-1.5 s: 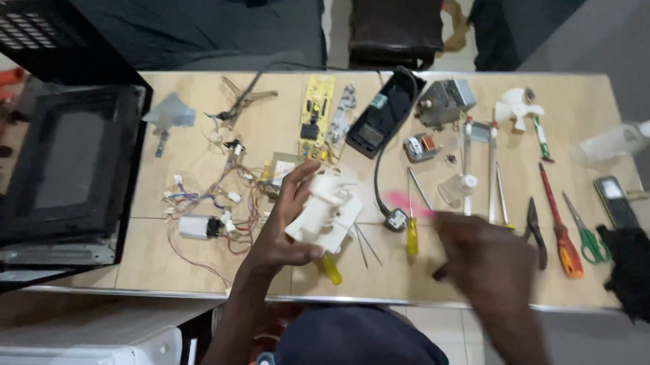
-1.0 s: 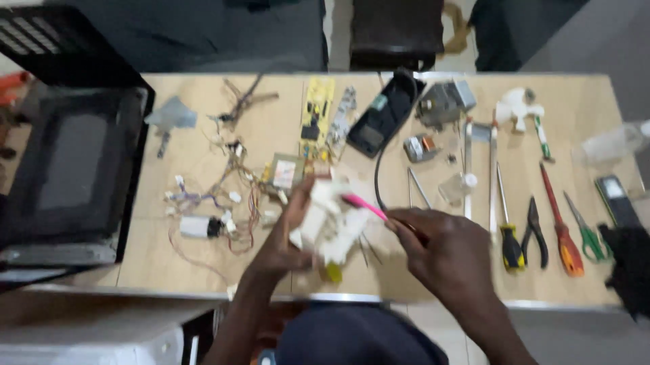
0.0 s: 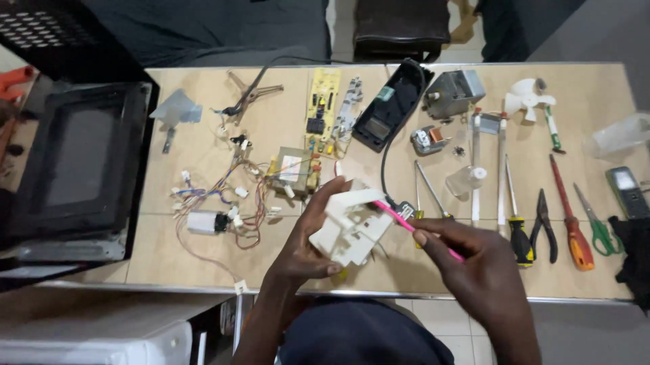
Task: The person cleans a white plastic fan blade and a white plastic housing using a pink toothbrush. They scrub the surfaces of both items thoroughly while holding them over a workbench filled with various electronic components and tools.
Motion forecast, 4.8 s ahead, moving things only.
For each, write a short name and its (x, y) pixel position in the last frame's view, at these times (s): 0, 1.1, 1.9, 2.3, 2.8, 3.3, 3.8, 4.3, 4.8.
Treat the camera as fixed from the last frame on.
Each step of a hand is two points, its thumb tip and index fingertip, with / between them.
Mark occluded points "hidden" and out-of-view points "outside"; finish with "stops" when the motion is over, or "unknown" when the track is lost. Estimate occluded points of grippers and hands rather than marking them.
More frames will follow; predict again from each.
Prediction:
white plastic housing: (351, 225) (327, 181) (322, 173) (316, 172) (303, 168) (313, 181) (303, 179) (305, 189) (293, 179)
pink toothbrush: (414, 230) (359, 237) (368, 216) (350, 226) (356, 218) (365, 212) (363, 214) (402, 188) (351, 208)
left hand: (339, 269)/(342, 181) (326, 231)/(328, 149) (320, 207)/(312, 135) (310, 213)/(314, 138) (307, 209)/(297, 130) (312, 212)/(302, 148) (285, 203)/(302, 170) (291, 215)/(299, 172) (295, 212)/(286, 166)
right hand: (417, 237)/(411, 226) (372, 243)/(365, 226) (381, 226)/(372, 214) (355, 229)/(346, 222) (369, 227)/(365, 211) (367, 225)/(363, 210) (390, 224)/(386, 208) (409, 210)/(409, 191) (358, 217)/(358, 202)

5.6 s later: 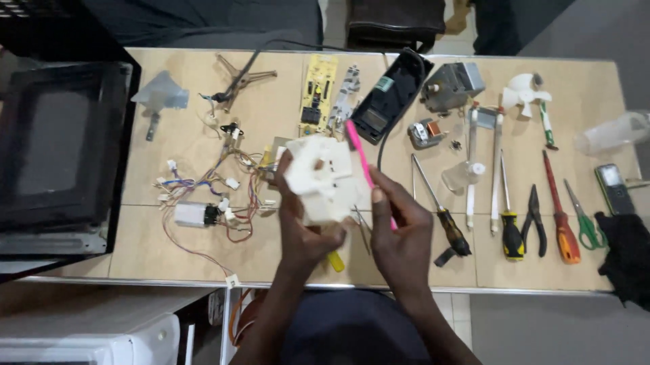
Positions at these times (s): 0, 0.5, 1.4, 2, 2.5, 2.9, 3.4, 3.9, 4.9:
white plastic housing: (325, 179) (264, 160) (293, 170) (314, 162) (318, 171) (347, 180) (335, 191) (329, 178) (320, 167)
pink toothbrush: (370, 176) (352, 256) (412, 234) (371, 199) (363, 228) (409, 164) (389, 157) (358, 228) (335, 254)
left hand: (346, 216)/(300, 156) (295, 196)/(250, 159) (320, 216)/(272, 139) (329, 204)/(312, 142) (334, 214)/(321, 157) (359, 213)/(316, 151) (299, 203)/(313, 167) (315, 199)/(292, 164) (281, 160)/(289, 136)
right hand: (378, 198)/(369, 174) (369, 262)/(354, 248) (419, 247)/(412, 226) (392, 222)/(374, 204) (381, 232)/(369, 224) (404, 186)/(394, 175) (377, 173)/(368, 197) (374, 238)/(361, 221) (366, 264)/(348, 236)

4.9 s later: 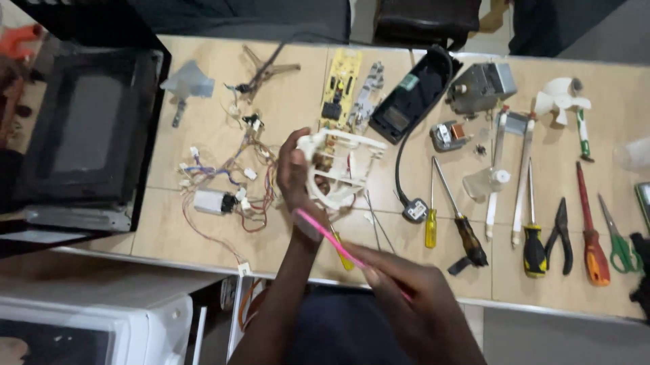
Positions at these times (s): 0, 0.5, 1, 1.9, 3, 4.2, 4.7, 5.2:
white plastic housing: (339, 166) (342, 167) (310, 160) (315, 166) (317, 166) (331, 172) stops
pink toothbrush: (347, 254) (345, 225) (361, 245) (358, 226) (361, 188) (386, 194) (409, 158) (372, 201)
left hand: (301, 156)/(310, 133) (312, 161)/(311, 141) (267, 152)/(270, 131) (302, 168)/(297, 142) (339, 156)/(315, 133) (326, 165)/(318, 153) (327, 175)/(318, 163) (330, 177)/(320, 161)
right hand: (378, 268)/(362, 238) (363, 255)/(350, 223) (385, 268)/(364, 236) (358, 228)/(341, 214) (367, 208)/(364, 183) (390, 210)/(385, 183) (418, 187)/(412, 159) (387, 234)/(376, 202)

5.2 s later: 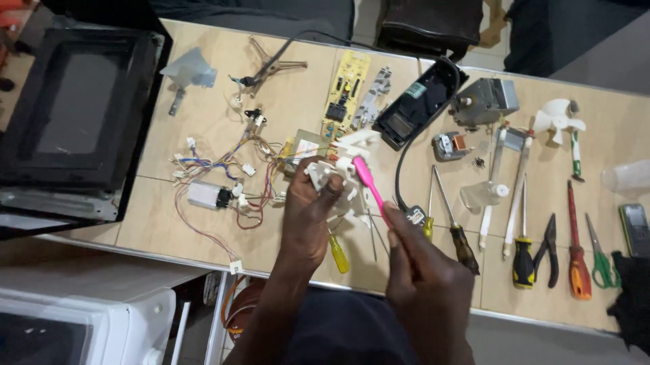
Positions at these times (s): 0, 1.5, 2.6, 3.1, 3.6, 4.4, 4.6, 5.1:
white plastic housing: (343, 176) (350, 157) (349, 167) (348, 161) (360, 176) (335, 172) (336, 170) (332, 186)
pink toothbrush: (382, 207) (407, 231) (398, 208) (380, 216) (447, 245) (416, 177) (371, 215) (417, 210)
left hand: (339, 179)/(327, 162) (349, 185)/(339, 179) (348, 177)/(333, 168) (345, 180)/(336, 160) (331, 185)/(328, 161) (337, 192)/(325, 180) (333, 192)/(323, 183) (316, 196)/(320, 193)
right hand: (395, 242)/(387, 209) (435, 242)/(403, 228) (418, 242)/(404, 208) (404, 245)/(379, 218) (459, 263)/(435, 240) (422, 208)/(420, 183) (392, 231)/(381, 210) (424, 221)/(418, 200)

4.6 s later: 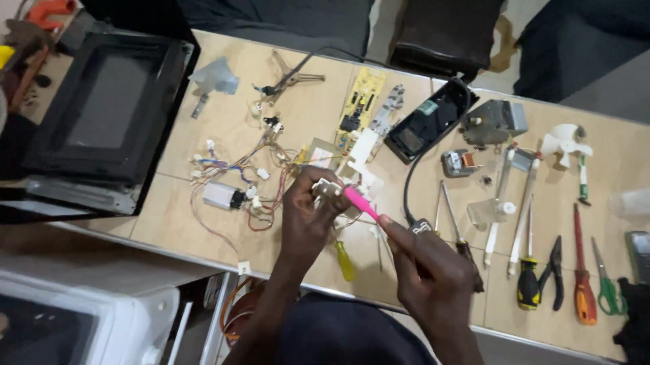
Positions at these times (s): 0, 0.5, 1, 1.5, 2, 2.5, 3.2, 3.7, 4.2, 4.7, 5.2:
white plastic housing: (350, 176) (345, 192) (350, 210) (342, 214) (348, 203) (359, 215) (349, 212) (339, 211) (340, 205) (349, 208) (345, 209)
pink toothbrush: (381, 220) (425, 218) (420, 189) (396, 207) (413, 207) (401, 225) (408, 215) (403, 210) (443, 204) (395, 223) (390, 227)
left hand: (347, 197)/(337, 188) (331, 199)/(333, 198) (338, 226)/(332, 219) (359, 253)/(338, 202) (350, 237)/(331, 198) (360, 253)/(339, 212) (352, 249)/(318, 223) (348, 246)/(313, 222) (348, 251)/(312, 224) (354, 248)/(319, 222) (359, 243)/(326, 214)
right hand: (400, 236)/(391, 216) (431, 229)/(425, 209) (430, 204)/(423, 185) (402, 222)/(396, 199) (420, 228)/(412, 207) (430, 239)/(418, 214) (422, 229)/(420, 204) (405, 231)/(399, 208) (449, 231)/(440, 221) (400, 248)/(389, 221) (399, 250)/(393, 225)

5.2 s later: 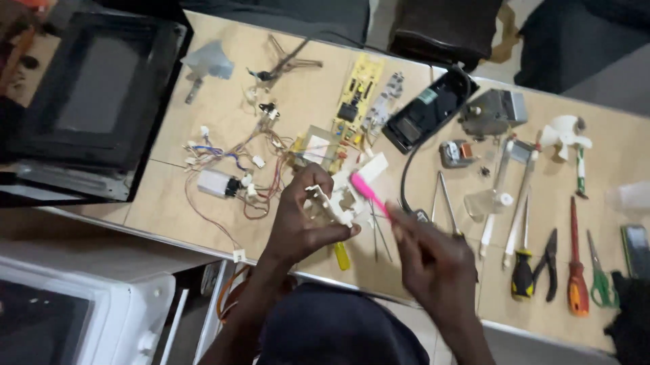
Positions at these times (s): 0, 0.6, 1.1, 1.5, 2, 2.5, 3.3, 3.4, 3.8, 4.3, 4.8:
white plastic housing: (343, 195) (350, 193) (363, 201) (372, 202) (366, 206) (382, 205) (363, 189) (362, 193) (361, 189) (349, 159) (339, 161)
pink toothbrush: (389, 214) (385, 230) (470, 209) (446, 195) (481, 186) (403, 205) (453, 167) (457, 179) (414, 170) (395, 181) (479, 173)
left hand: (357, 229)/(324, 199) (370, 215)/(352, 173) (387, 223)/(359, 172) (387, 246)/(364, 177) (388, 256)/(361, 171) (390, 245)/(376, 173) (367, 215)/(357, 168) (368, 216)/(358, 163) (368, 207)/(355, 166) (372, 178)/(331, 150) (362, 173)/(322, 157)
right hand: (398, 237)/(392, 212) (399, 245)/(391, 219) (474, 219)/(468, 201) (455, 194)/(454, 186) (480, 181)/(489, 182) (423, 198)/(432, 196) (464, 168)/(469, 174) (455, 173)/(465, 166) (412, 166)/(421, 166) (415, 182)/(420, 187) (481, 170)/(489, 174)

